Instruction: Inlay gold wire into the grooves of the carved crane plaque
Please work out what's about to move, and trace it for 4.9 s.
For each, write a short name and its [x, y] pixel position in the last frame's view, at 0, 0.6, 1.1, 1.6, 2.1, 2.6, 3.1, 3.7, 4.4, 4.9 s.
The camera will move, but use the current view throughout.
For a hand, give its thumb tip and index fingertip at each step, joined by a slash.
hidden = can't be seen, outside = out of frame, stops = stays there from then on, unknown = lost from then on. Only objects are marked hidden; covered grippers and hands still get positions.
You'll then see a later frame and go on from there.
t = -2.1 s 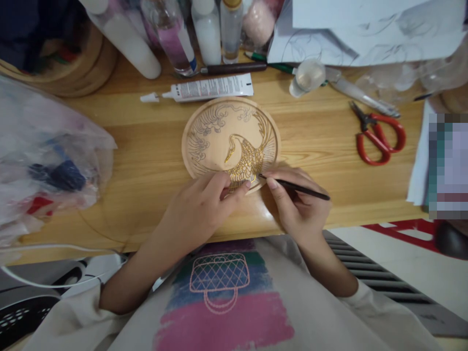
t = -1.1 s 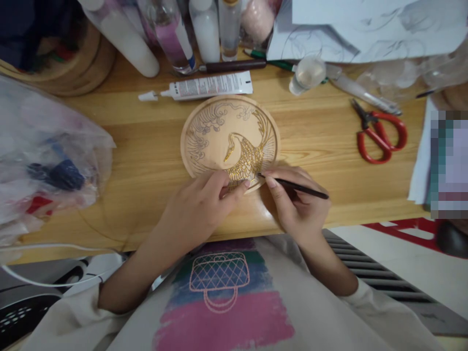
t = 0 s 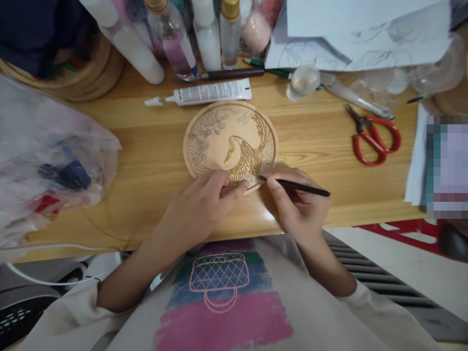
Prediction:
right hand: [270, 182]/[265, 180] [265, 188]/[258, 185] stops

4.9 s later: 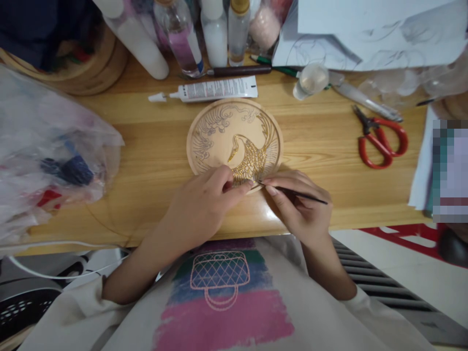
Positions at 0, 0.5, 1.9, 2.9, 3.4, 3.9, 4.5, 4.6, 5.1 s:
black tweezers: [294, 192] [294, 192] [303, 191] [304, 187] [316, 190] [287, 219] [282, 215] stops
thin gold wire: [256, 183] [254, 182] [246, 181] [248, 181] [247, 181] [248, 185] [251, 182] stops
left hand: [231, 192]/[250, 184] [230, 190]/[245, 181] [235, 183]/[234, 188] [237, 185]/[243, 191] [237, 182]/[241, 188] [235, 184]/[240, 194] [237, 187]/[239, 194] [239, 188]/[240, 195] [246, 191]/[243, 195]
right hand: [269, 190]/[262, 187] [269, 189]/[263, 187] [276, 187]/[273, 184] [278, 182]/[276, 178] [287, 184]/[286, 180] [268, 208]/[263, 208] [266, 204]/[262, 206] stops

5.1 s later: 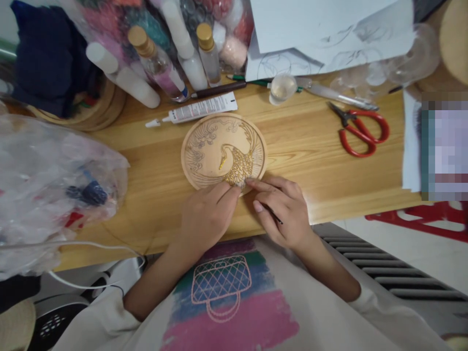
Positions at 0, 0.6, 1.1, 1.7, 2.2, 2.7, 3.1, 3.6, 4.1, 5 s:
black tweezers: [271, 212] [273, 208] [306, 197] [286, 190] [284, 190] [280, 191] [279, 190] stops
left hand: [237, 194]/[237, 197] [236, 193]/[238, 193] [234, 189]/[237, 192] [232, 189]/[234, 198] [232, 188]/[234, 198] [233, 188]/[235, 198] [233, 188]/[234, 198] [233, 189]/[236, 196] [234, 189]/[236, 197] [234, 185]/[232, 194]
right hand: [256, 203]/[252, 204] [257, 202]/[254, 204] [279, 192]/[273, 186] [263, 187]/[261, 181] [263, 187]/[260, 182] [259, 188]/[257, 186] [259, 185]/[254, 186] [258, 184]/[254, 184] [257, 184]/[253, 185] [255, 184]/[251, 187]

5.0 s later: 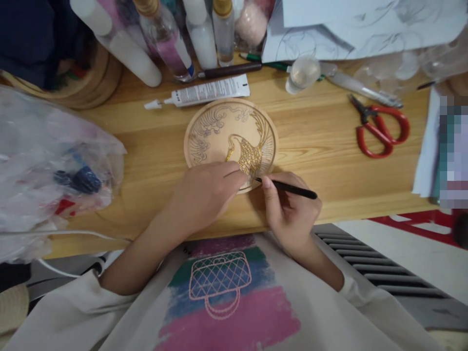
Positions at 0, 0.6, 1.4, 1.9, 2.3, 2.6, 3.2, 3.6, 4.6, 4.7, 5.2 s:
black tweezers: [287, 187] [287, 187] [288, 187] [291, 186] [291, 184] [291, 183] [289, 188] [288, 188] [353, 216] [355, 219] [356, 223]
thin gold wire: [251, 177] [255, 174] [254, 173] [256, 173] [257, 170] [256, 171] [254, 174] [254, 174] [279, 175] [280, 175] [275, 174]
left hand: [241, 180]/[237, 189] [245, 167]/[239, 179] [249, 166]/[244, 174] [248, 167]/[245, 175] [256, 167]/[248, 173] [254, 167]/[248, 174] [251, 165]/[248, 173] [254, 168]/[249, 173] [256, 198]/[278, 189] [255, 200]/[282, 189] [259, 199]/[276, 185]
right hand: [264, 181]/[260, 183] [264, 181]/[259, 184] [265, 180]/[260, 184] [268, 180]/[264, 180] [268, 177]/[263, 178] [268, 177]/[263, 178] [267, 183]/[260, 182] [265, 182]/[259, 181] [310, 193]/[301, 192] [311, 193]/[304, 193] [311, 197]/[301, 196]

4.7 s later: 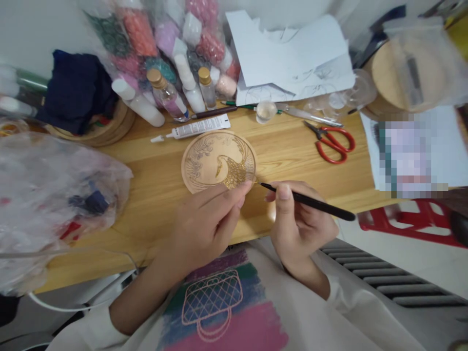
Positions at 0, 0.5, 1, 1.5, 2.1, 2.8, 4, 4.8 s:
black tweezers: [308, 201] [306, 202] [305, 218] [309, 215] [308, 213] [324, 207] [291, 219] [300, 214]
thin gold wire: [253, 177] [250, 178] [250, 182] [254, 182] [252, 185] [250, 181] [248, 190] [252, 191]
left hand: [237, 199]/[256, 188] [241, 199]/[252, 186] [239, 195]/[245, 196] [239, 195]/[247, 191] [237, 194]/[248, 190] [239, 187]/[242, 189] [241, 195]/[243, 200] [249, 201]/[254, 205]
right hand: [278, 188]/[271, 188] [276, 190]/[268, 189] [266, 201]/[261, 201] [269, 201]/[264, 201] [271, 197]/[264, 199] [282, 195]/[278, 189] [265, 206]/[254, 201] [268, 200]/[263, 195]

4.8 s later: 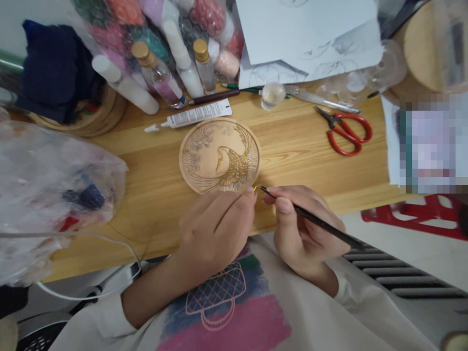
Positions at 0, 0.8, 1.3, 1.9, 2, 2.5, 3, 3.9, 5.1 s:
black tweezers: [311, 217] [288, 191] stops
thin gold wire: [255, 188] [239, 182] stops
left hand: [251, 199]/[257, 204] [233, 185]/[234, 188] [235, 187]/[236, 191] [233, 193]/[238, 190] [234, 193]/[238, 189] [231, 196]/[237, 189] [231, 200]/[238, 188] [232, 198]/[239, 188] [234, 198]/[239, 188]
right hand: [273, 199]/[268, 195] [266, 190]/[260, 188] stops

